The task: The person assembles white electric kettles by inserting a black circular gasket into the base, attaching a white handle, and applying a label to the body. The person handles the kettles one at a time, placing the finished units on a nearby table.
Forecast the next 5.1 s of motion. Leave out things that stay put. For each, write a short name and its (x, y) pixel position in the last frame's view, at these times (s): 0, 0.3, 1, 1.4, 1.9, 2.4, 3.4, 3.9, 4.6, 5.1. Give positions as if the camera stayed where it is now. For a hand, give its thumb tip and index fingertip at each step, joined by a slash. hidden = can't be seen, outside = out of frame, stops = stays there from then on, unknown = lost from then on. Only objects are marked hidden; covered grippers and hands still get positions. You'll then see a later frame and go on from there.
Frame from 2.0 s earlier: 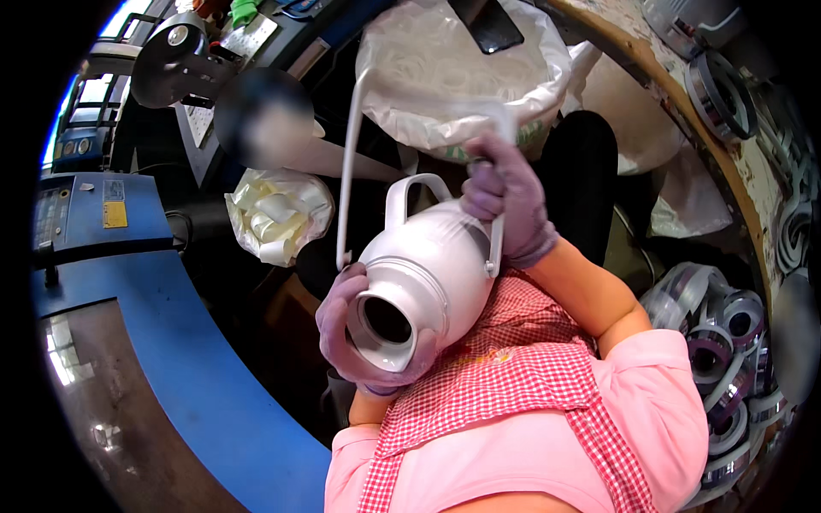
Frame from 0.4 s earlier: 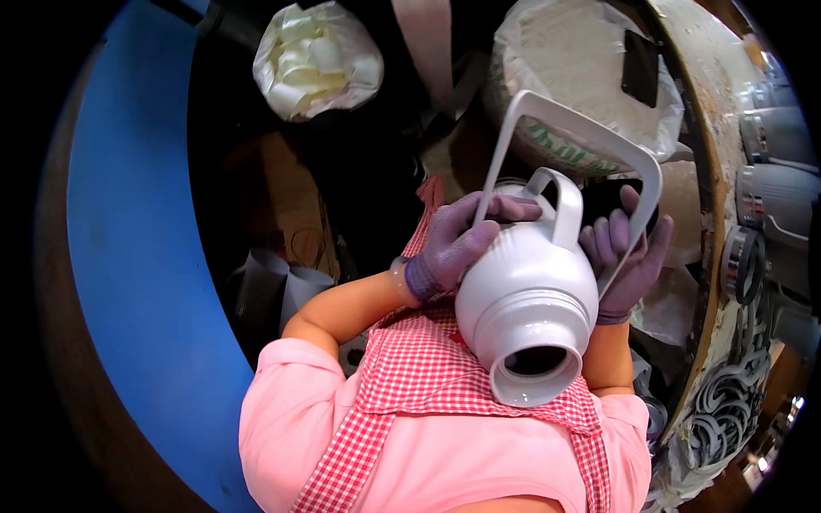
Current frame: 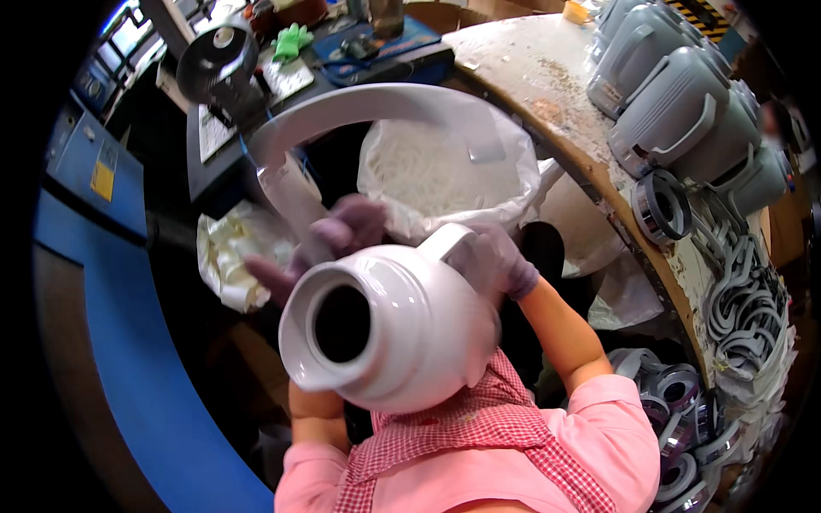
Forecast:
white kettle body: (395, 323) (605, 63) hidden hidden (591, 50) stops
white kettle body: (316, 446) (321, 449) (328, 452) (288, 311) (425, 321) (434, 330) (335, 284) (361, 266) (340, 280) (341, 279)
white ring gasket: hidden hidden hidden hidden hidden hidden hidden (366, 271) (374, 297) (365, 283)
left hand: (262, 260)/(331, 228) (207, 352)/(223, 309) (335, 446)/(323, 440) (330, 424)/(321, 415) (403, 314)/(419, 231) (458, 322)/(461, 237) (348, 304)/(306, 245) (398, 281)/(352, 236) (404, 298)/(355, 247) (397, 291)/(343, 246)
right hand: (480, 230)/(459, 246) (644, 103)/(637, 92) (544, 103)/(542, 89) (366, 317)/(349, 298) (469, 284)/(448, 234) (450, 305)/(452, 294) (459, 104)/(462, 105) (395, 289)/(369, 278) (406, 297)/(389, 290) (383, 290)/(366, 285)

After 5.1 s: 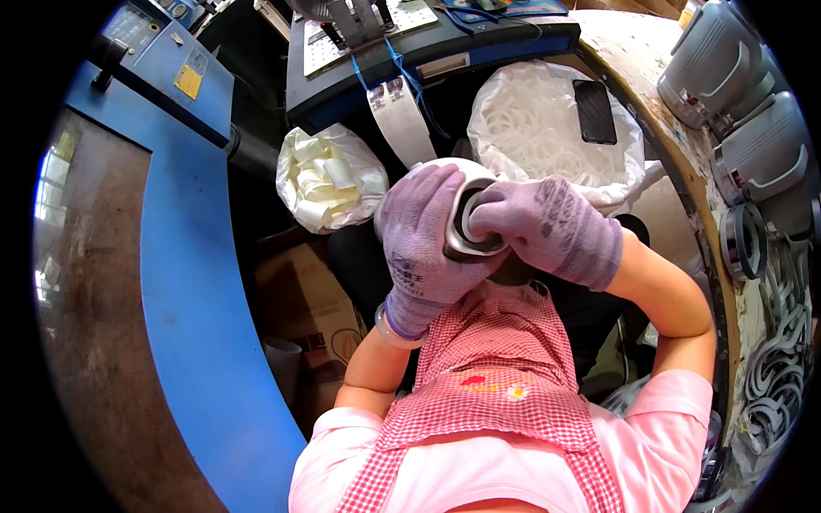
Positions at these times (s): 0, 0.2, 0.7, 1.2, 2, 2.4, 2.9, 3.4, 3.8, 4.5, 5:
white kettle body: (449, 208) (450, 208) (469, 198) (420, 187) (494, 214) (500, 211) (500, 201) (500, 200) (496, 202) (495, 199) (474, 211)
printed sticker label: hidden hidden hidden hidden hidden hidden hidden hidden hidden (537, 80) (510, 128)
left hand: (500, 236)/(463, 174) (508, 236)/(476, 171) (525, 246)/(500, 176) (450, 245)/(343, 187) (481, 303)/(445, 266) (482, 307)/(449, 268) (481, 305)/(448, 267) (482, 302)/(444, 265) (482, 300)/(442, 264) (479, 300)/(435, 268) (472, 308)/(416, 266)
right hand: (489, 231)/(473, 221) (499, 232)/(480, 213) (527, 246)/(509, 235) (615, 178)/(562, 103) (435, 162)/(420, 150) (402, 118)/(380, 104) (385, 98)/(387, 89) (388, 88)/(384, 80) (380, 96)/(386, 90) (550, 73)/(554, 66) (536, 125)/(538, 134)

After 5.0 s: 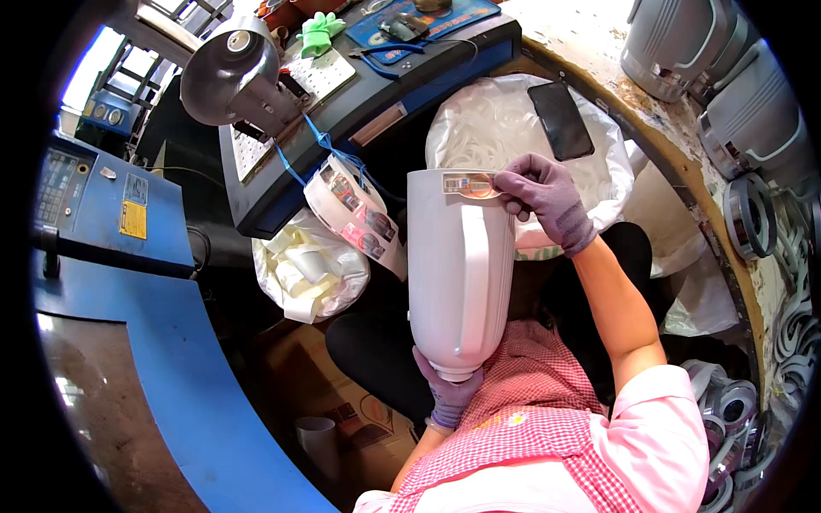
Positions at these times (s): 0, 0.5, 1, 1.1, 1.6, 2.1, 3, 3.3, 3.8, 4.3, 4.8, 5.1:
white kettle body: (459, 269) (457, 272) (461, 270) (463, 269) (425, 263) (362, 255) (173, 262) (260, 284) (472, 376) (522, 349) (508, 305) (482, 298)
printed sticker label: (471, 185) (460, 186) (474, 189) (476, 188) (437, 142) hidden hidden hidden hidden hidden hidden hidden
round base with chrome band: (750, 218) (750, 218) (750, 218) (750, 218) (750, 218) (750, 218) (750, 218) (750, 218) (750, 218) (750, 218) (768, 242) (759, 241)
left hand: (483, 366)/(415, 346) (483, 366)/(415, 349) (482, 365)/(416, 347) (482, 365)/(417, 346) (391, 372)/(352, 340) (205, 249)/(237, 239) (231, 313)/(240, 298) (348, 401)/(334, 341) (380, 391)/(366, 282) (416, 423)/(349, 294) (359, 366)/(329, 305) (338, 339)/(332, 297)
right hand: (500, 173)/(504, 179) (488, 176)/(496, 182) (519, 179)/(543, 170) (511, 173)/(517, 144) (541, 174)/(510, 129) (600, 200)/(556, 192) (285, 29)/(277, 6) (272, 132)/(264, 59) (641, 298)/(644, 257) (787, 211)/(779, 215) (775, 241)/(786, 237) (721, 260)/(755, 226)

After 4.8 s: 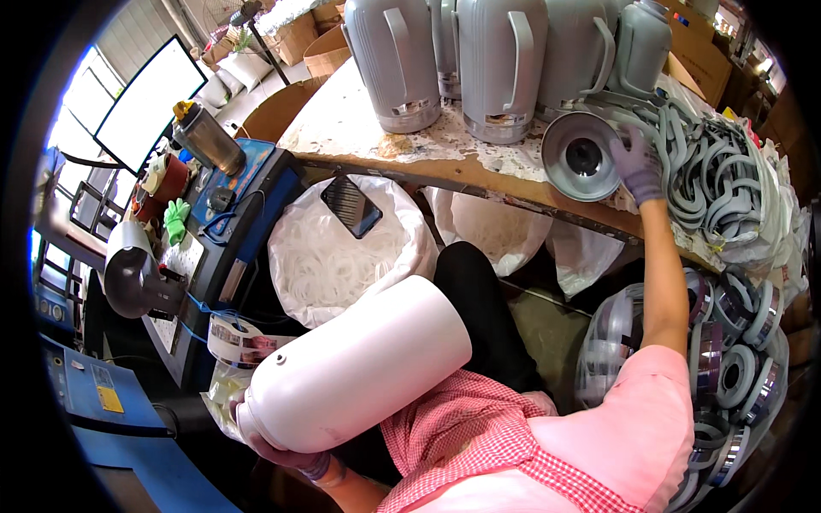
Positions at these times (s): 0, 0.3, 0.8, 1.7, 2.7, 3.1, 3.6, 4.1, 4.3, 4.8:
white kettle body: (357, 366) (357, 369) (382, 355) (344, 359) (337, 357) (389, 408) (304, 350) (378, 432) (355, 427) (365, 384)
round base with chrome band: (582, 156) (560, 168) (453, 288) (430, 269) (404, 302) (434, 448) (384, 291) (467, 369) (448, 375) (413, 349)
left hand: (270, 443)/(239, 411) (269, 438)/(254, 411) (310, 410)/(306, 394) (295, 416)/(258, 431) (302, 408)/(274, 408) (365, 389)/(379, 379) (238, 409)/(218, 395) outside/(255, 504) (282, 481)/(247, 471) (346, 429)/(312, 393)
right hand: (606, 145)/(619, 131) (554, 209)/(565, 155) (484, 345)/(480, 264) (441, 301)/(442, 256) (420, 366)/(411, 308) (474, 450)/(450, 451) (452, 382)/(403, 278) (440, 317)/(441, 309) (599, 165)/(614, 149) (638, 193)/(643, 185)

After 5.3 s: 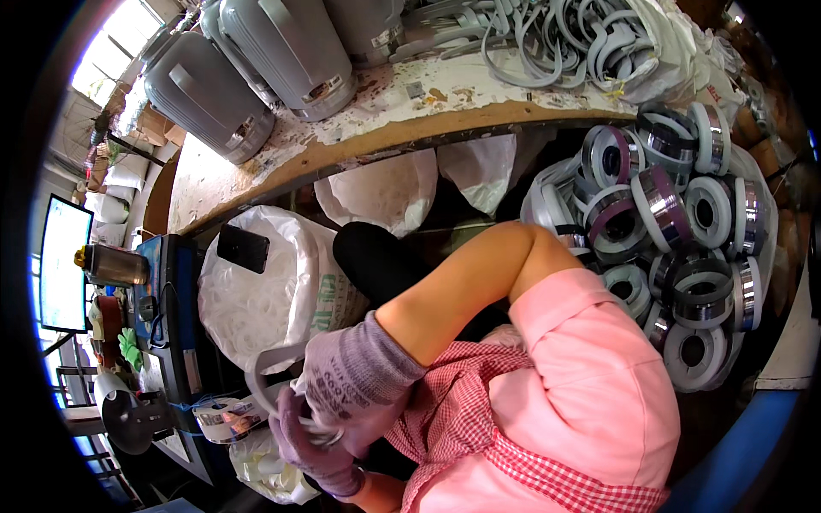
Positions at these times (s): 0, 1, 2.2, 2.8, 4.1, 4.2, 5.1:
white kettle body: (331, 430) (336, 450) (416, 398) (319, 354) hidden hidden (196, 107)
white kettle body: hidden hidden hidden hidden outside (439, 502) (318, 447)
white U-shaped handle: (263, 366) (259, 392) (286, 339) outside hidden hidden hidden
left hand: (350, 414)/(282, 395) (415, 469)/(330, 498) (373, 426)/(359, 395) (241, 486)/(240, 462) (443, 498)/outside (445, 497)/outside (284, 505)/(263, 483)
right hand: (362, 408)/(346, 401) (302, 381)/(312, 392) (353, 300)/(333, 329) (321, 243)/(333, 292) (279, 229)/(268, 222) (282, 261)/(272, 257) (418, 374)/(404, 370)

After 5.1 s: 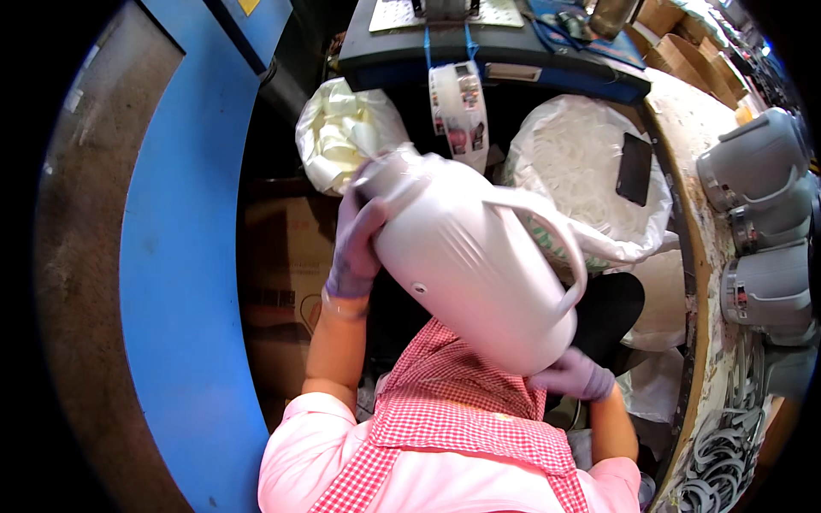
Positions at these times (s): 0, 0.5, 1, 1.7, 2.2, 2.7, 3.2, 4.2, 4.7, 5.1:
white kettle body: (468, 263) (545, 325) (557, 317) (473, 232) (492, 255) (508, 268) (503, 268) (480, 241) (502, 258) (504, 275)
white ring gasket: hidden hidden hidden hidden (630, 173) (624, 167) (614, 193) (504, 266) hidden hidden
left hand: (382, 208)/(389, 157) (604, 323)/(630, 269) (606, 316)/(622, 259) (472, 274)/(463, 190) (493, 283)/(493, 212) (509, 295)/(518, 229) (509, 296)/(516, 231) (521, 278)/(517, 222) (515, 302)/(513, 237) (510, 314)/(506, 247)
right hand: (542, 377)/(534, 353) (586, 332)/(607, 283) (706, 223)/(687, 213) (616, 150)/(614, 144) (641, 166)/(640, 162) (634, 167)/(639, 164) (618, 196)/(614, 186) (514, 275)/(505, 261) (517, 307)/(517, 290) (510, 329)/(501, 312)

